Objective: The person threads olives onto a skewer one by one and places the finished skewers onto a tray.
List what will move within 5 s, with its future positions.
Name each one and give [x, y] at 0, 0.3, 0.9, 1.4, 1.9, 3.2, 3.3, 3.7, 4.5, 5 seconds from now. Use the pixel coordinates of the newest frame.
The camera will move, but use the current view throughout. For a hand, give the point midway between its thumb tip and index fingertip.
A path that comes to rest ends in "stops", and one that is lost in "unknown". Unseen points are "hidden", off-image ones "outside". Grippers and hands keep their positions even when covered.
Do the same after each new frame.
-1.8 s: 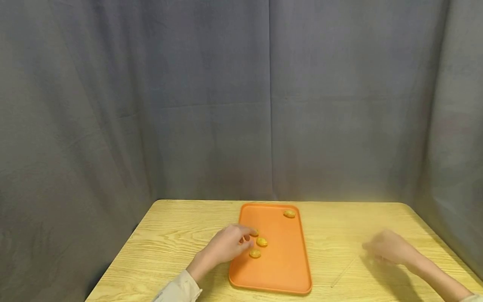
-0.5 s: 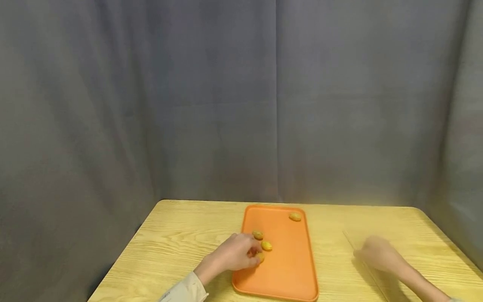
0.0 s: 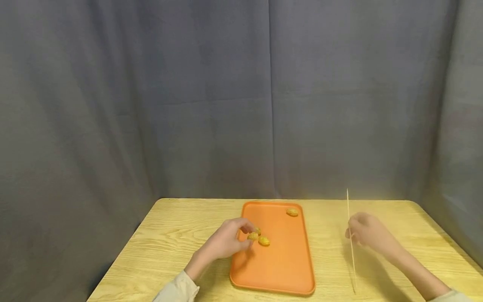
thin wooden skewer: [351, 241] [346, 232] [339, 227] [331, 230] [318, 233] [283, 241] [283, 240] [283, 241] [282, 243] [282, 246]
yellow-green olive: [253, 236] [252, 235] [249, 229] [247, 223] [245, 218] [246, 213] [245, 213] [245, 214] [247, 215] [250, 218]
left hand: [255, 232] [254, 232] [255, 226] [251, 218] [246, 213] [246, 208] [246, 208] [246, 209] [249, 212] [251, 214]
right hand: [343, 220] [336, 210] [330, 214] [322, 221] [313, 225] [296, 244] [296, 245] [295, 244] [295, 248] [292, 249]

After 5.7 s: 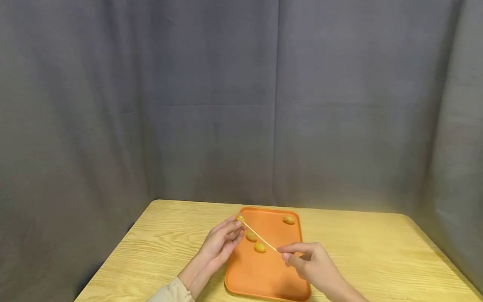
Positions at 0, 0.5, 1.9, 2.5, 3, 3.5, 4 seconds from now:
thin wooden skewer: [269, 245] [260, 242] [251, 231] [251, 233] [253, 232] [264, 228] [289, 230]
yellow-green olive: [240, 219] [233, 215] [249, 228] [244, 228] [252, 232] [263, 230] [288, 231]
left hand: [240, 216] [234, 212] [248, 224] [246, 225] [253, 228] [252, 223] [256, 226]
right hand: [278, 248] [270, 244] [255, 231] [269, 245] [262, 252] [273, 252] [299, 254]

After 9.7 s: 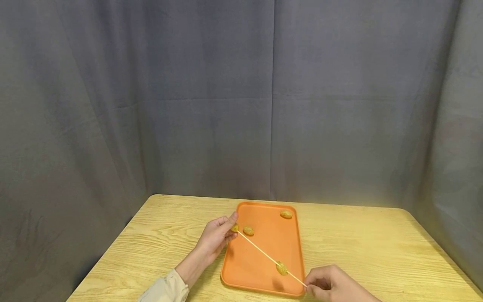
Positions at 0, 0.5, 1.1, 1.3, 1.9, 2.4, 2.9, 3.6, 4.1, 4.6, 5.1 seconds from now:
thin wooden skewer: [277, 263] [277, 256] [277, 254] [277, 254] [277, 256] [277, 256] [280, 256] [277, 255] [273, 251] [270, 247] [268, 245]
yellow-green olive: [281, 268] [280, 262] [281, 262] [280, 260] [280, 263] [281, 262] [280, 260] [277, 260] [274, 256] [271, 252] [268, 250]
yellow-green olive: [235, 227] [238, 220] [232, 209] [236, 212] [239, 213] [241, 214] [246, 216] [249, 220] [252, 223] [254, 226] [258, 231]
left hand: [236, 217] [238, 214] [234, 205] [236, 207] [240, 210] [242, 212] [248, 214] [252, 218] [254, 222] [257, 225] [260, 230]
right hand: [303, 281] [301, 278] [301, 277] [301, 276] [299, 278] [299, 278] [298, 275] [293, 273] [289, 271] [284, 266] [282, 264]

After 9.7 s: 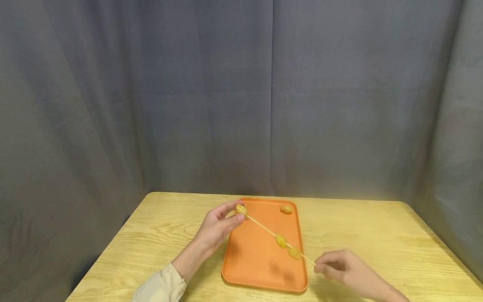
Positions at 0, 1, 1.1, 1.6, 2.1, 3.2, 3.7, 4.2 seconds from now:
thin wooden skewer: [288, 244] [286, 246] [286, 246] [285, 248] [284, 248] [282, 248] [286, 236] [302, 218]
yellow-green olive: [294, 253] [290, 254] [290, 254] [289, 256] [288, 257] [285, 254] [289, 244] [305, 225]
yellow-green olive: [281, 241] [277, 242] [277, 242] [276, 243] [274, 243] [272, 242] [277, 232] [295, 213]
yellow-green olive: [241, 211] [245, 214] [246, 216] [249, 219] [255, 227] [260, 231] [266, 220] [285, 201]
left hand: [244, 206] [248, 212] [249, 212] [252, 218] [257, 226] [260, 225] [259, 220] [261, 209]
right hand: [313, 263] [307, 265] [307, 265] [306, 266] [305, 268] [305, 266] [309, 256] [320, 242]

